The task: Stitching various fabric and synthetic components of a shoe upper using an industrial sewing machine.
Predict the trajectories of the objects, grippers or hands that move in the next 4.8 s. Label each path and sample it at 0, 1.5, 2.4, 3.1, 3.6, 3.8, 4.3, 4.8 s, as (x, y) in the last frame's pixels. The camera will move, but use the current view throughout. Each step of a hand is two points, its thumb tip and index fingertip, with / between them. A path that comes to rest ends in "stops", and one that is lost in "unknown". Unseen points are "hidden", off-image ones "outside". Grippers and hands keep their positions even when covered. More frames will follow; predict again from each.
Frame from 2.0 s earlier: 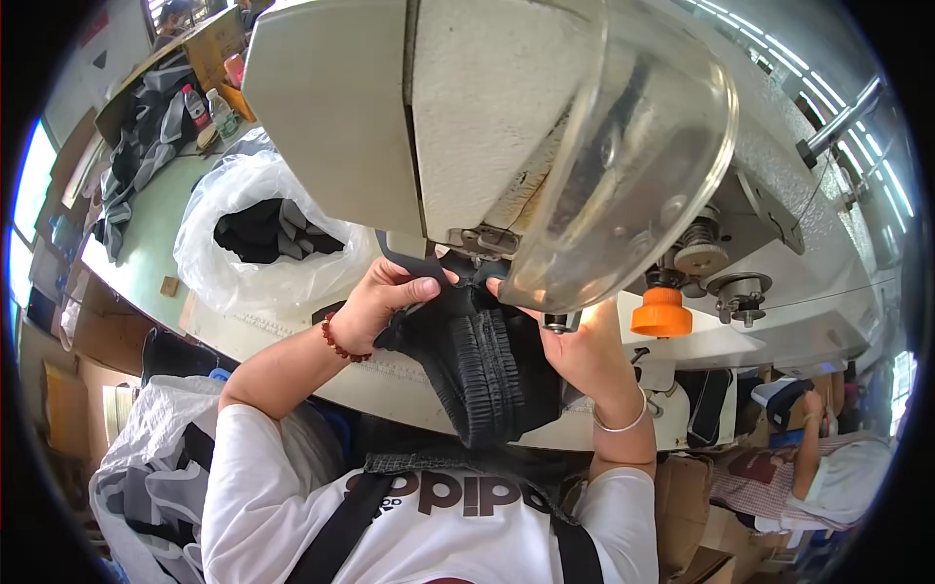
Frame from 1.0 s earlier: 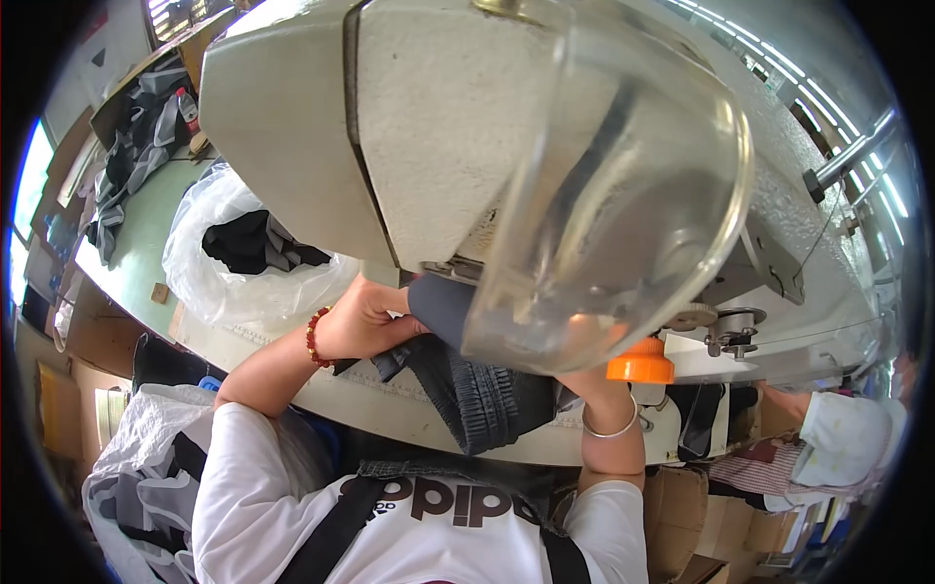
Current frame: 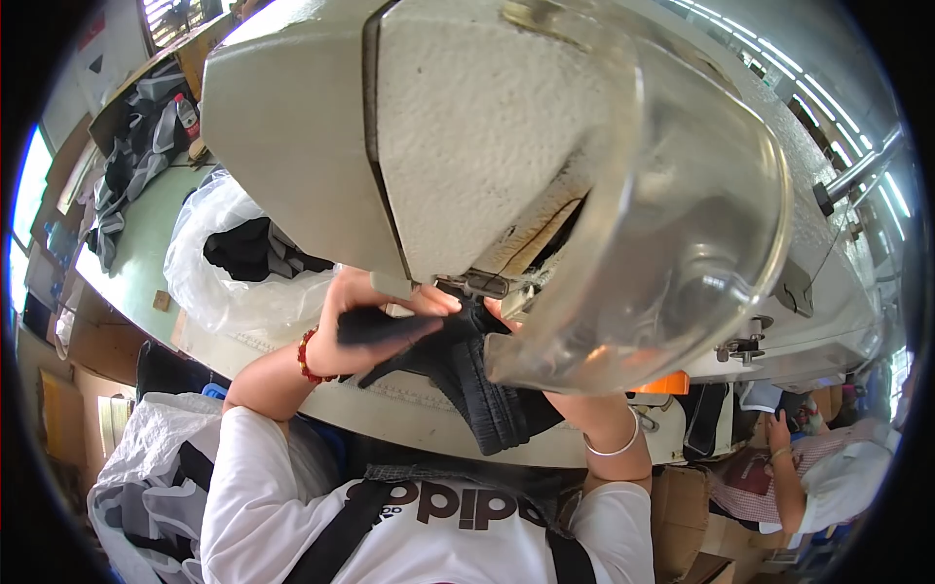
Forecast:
black and grey shoe upper: (470, 377) (482, 375) (483, 375) (490, 372) (469, 368) (470, 368) (502, 365) (507, 365)
left hand: (429, 328)/(435, 314) (435, 355)/(459, 332) (424, 353)/(448, 334) (429, 349)/(447, 334) (430, 338)/(447, 329) (429, 337)/(447, 325) (427, 349)/(458, 318) (432, 340)/(462, 305)
right hand: (510, 373)/(513, 330) (553, 324)/(560, 316) (574, 318)/(586, 326) (566, 322)/(568, 322) (560, 314)/(564, 306) (555, 317)/(560, 306) (563, 312)/(567, 296) (418, 478)/(424, 443)

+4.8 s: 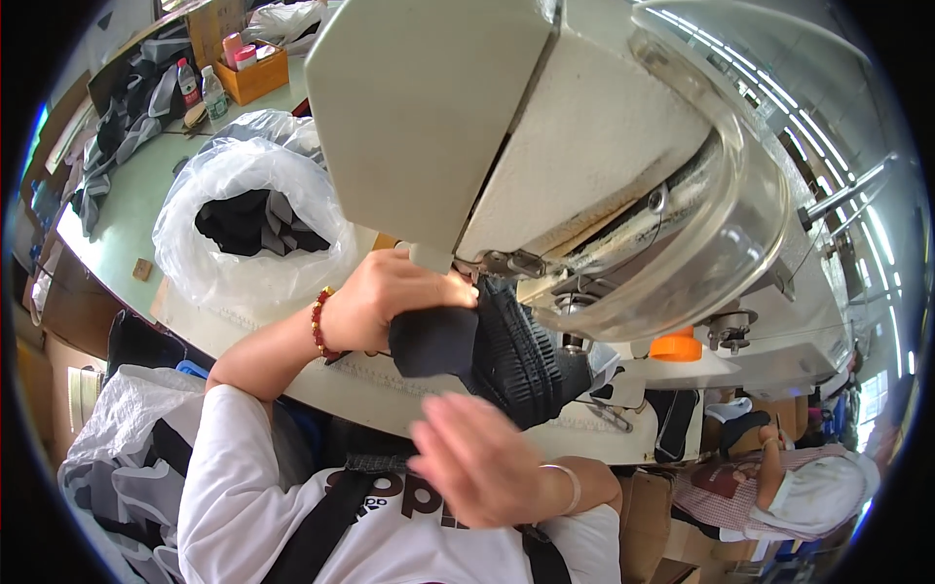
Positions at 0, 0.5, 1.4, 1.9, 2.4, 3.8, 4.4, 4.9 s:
black and grey shoe upper: (504, 353) (457, 337) (459, 340) (462, 330) stops
left hand: (432, 325)/(466, 293) (433, 287)/(425, 273) (417, 312)/(439, 300) (426, 310)/(446, 297) (428, 310)/(451, 293) (398, 345)/(435, 326) (421, 339)/(442, 330) (421, 327)/(444, 319)
right hand: (415, 461)/(425, 425) (478, 363)/(486, 366) (520, 374)/(523, 377) (533, 359)/(531, 360) (522, 352)/(520, 331) (504, 358)/(492, 340) (504, 347)/(486, 327) (517, 327)/(487, 308)

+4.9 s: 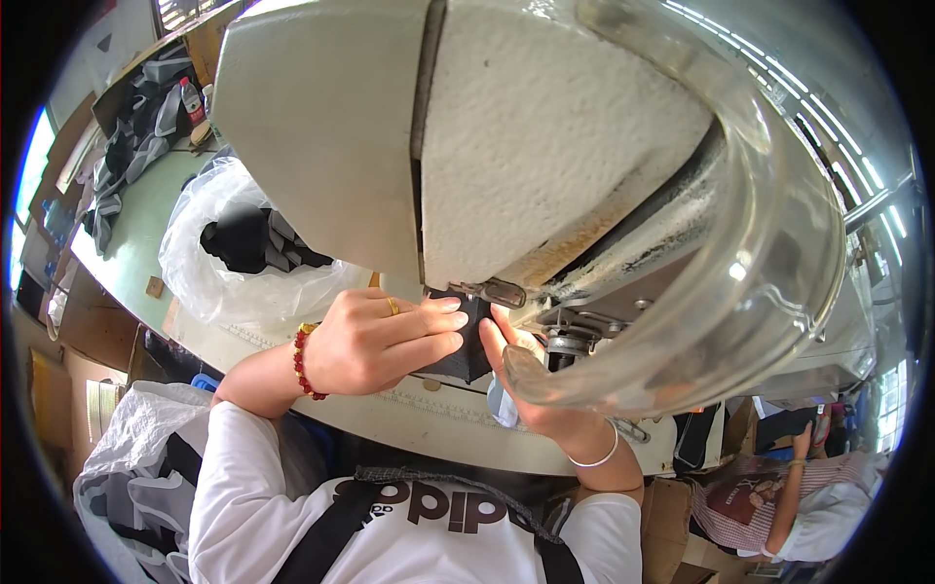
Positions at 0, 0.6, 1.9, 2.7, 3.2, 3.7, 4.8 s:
black and grey shoe upper: (470, 347) (484, 324) (484, 317) (468, 328) (470, 328) (469, 328) (478, 334)
left hand: (421, 345)/(443, 338) (451, 361)/(459, 321) (449, 321)/(459, 326) (407, 318)/(439, 312) (422, 342)/(439, 334) (423, 336)/(433, 323) (440, 346)/(444, 332)
right hand: (525, 340)/(493, 321) (505, 346)/(521, 336) (482, 324)/(502, 312) (502, 347)/(495, 348) (501, 348)/(493, 342) (502, 343)/(489, 336) (506, 335)/(492, 315)

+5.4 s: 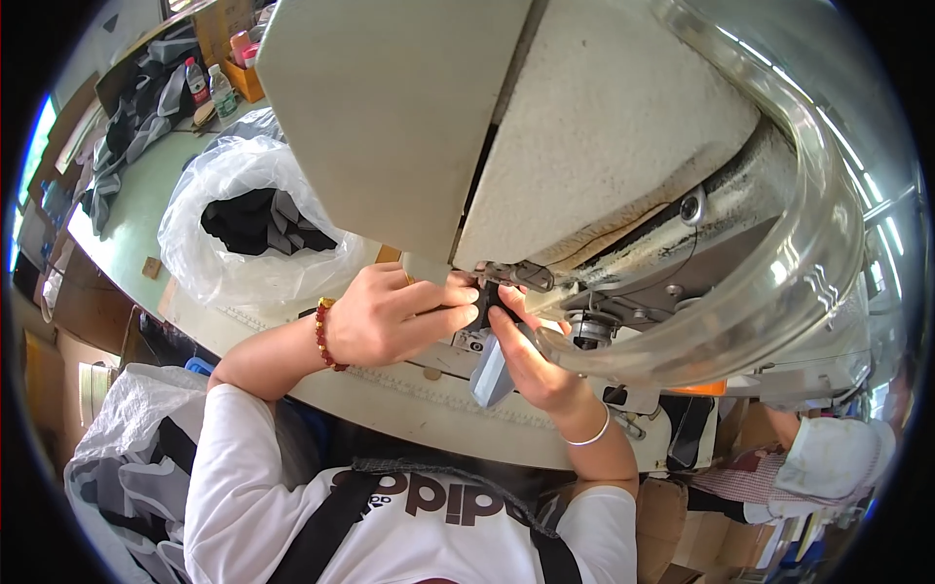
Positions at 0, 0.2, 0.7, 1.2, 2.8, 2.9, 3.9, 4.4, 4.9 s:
black and grey shoe upper: (486, 324) (485, 323) (479, 319) (484, 320) (484, 307) (484, 307) (489, 370) (492, 367) (494, 363)
left hand: (443, 324)/(462, 314) (439, 318)/(456, 311) (441, 312)/(457, 300) (446, 327)/(462, 318) (439, 321)/(462, 314) (440, 320)/(463, 313) (441, 312)/(471, 299) stops
right hand: (507, 329)/(498, 314) (505, 330)/(494, 317) (497, 330)/(484, 318) (496, 327)/(493, 320) (497, 325)/(493, 301) (496, 326)/(493, 302) (513, 312)/(494, 310) (523, 313)/(504, 306) (505, 336)/(503, 297)

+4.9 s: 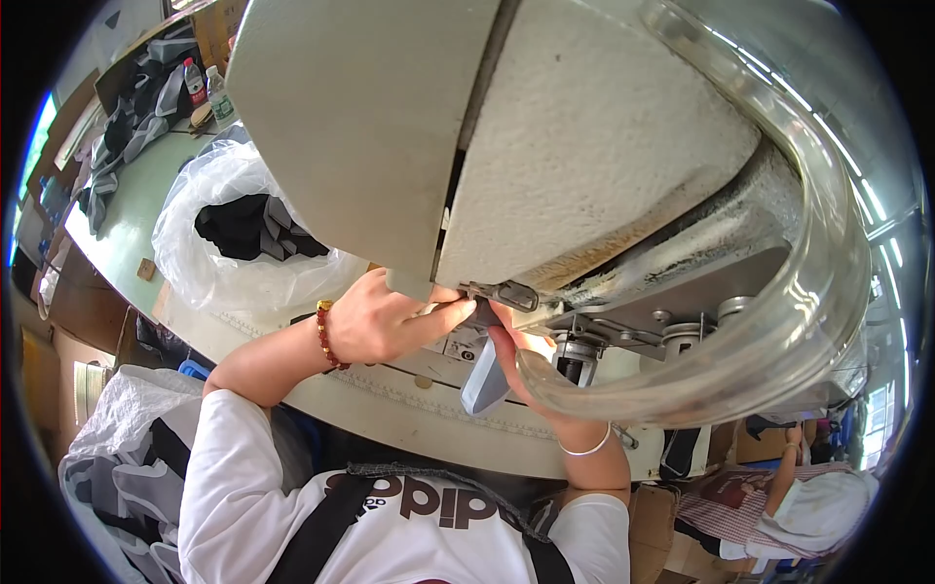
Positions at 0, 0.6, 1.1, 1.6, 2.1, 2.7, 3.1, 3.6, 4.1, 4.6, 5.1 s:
black and grey shoe upper: (484, 372) (480, 363) (479, 347) (521, 359) (548, 362) (542, 360) (583, 417) (606, 553) hidden hidden hidden
left hand: (442, 319)/(464, 305) (434, 307)/(447, 297) (425, 304)/(445, 299) (433, 376)/(439, 366) (517, 441)/(493, 428) (532, 420)/(505, 416) (518, 471)/(521, 461) (412, 428)/(438, 423) (245, 342)/(244, 319) (164, 483)/(156, 463) (180, 551)/(167, 517)
right hand: (496, 346)/(494, 307) (520, 326)/(515, 301) (508, 330)/(503, 318) (518, 455)/(505, 428) (621, 451)/(630, 411) (613, 449)/(620, 411) (679, 544)/(699, 514) (656, 569)/(665, 561) (640, 515)/(644, 508) (500, 507)/(485, 489) (447, 499)/(429, 487)

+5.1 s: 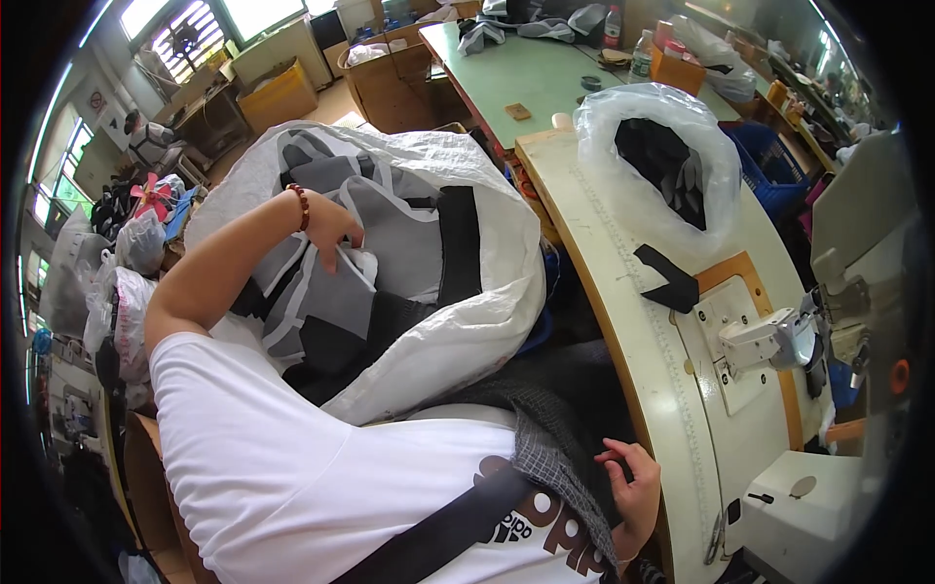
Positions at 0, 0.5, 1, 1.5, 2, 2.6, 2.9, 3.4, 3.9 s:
black and grey shoe upper: (333, 310) (449, 224) (724, 552) (710, 537) (702, 508) (715, 522) (709, 559) (692, 488) (738, 435)
left hand: (329, 273)/(351, 248) (399, 90)/(422, 80) (741, 440)/(752, 459) (792, 473)/(795, 481) (740, 421)/(735, 425) (679, 495)/(696, 481) (696, 520)/(685, 531) (754, 484)/(768, 480) (763, 381)/(752, 387)
right hand: (603, 462)/(607, 440) (585, 447)/(611, 403) (665, 510)/(746, 497) (666, 551)/(692, 526) (692, 582)/(719, 545) (705, 574)/(725, 540) outside/(709, 566) (686, 494)/(720, 481) (780, 448)/(766, 435)

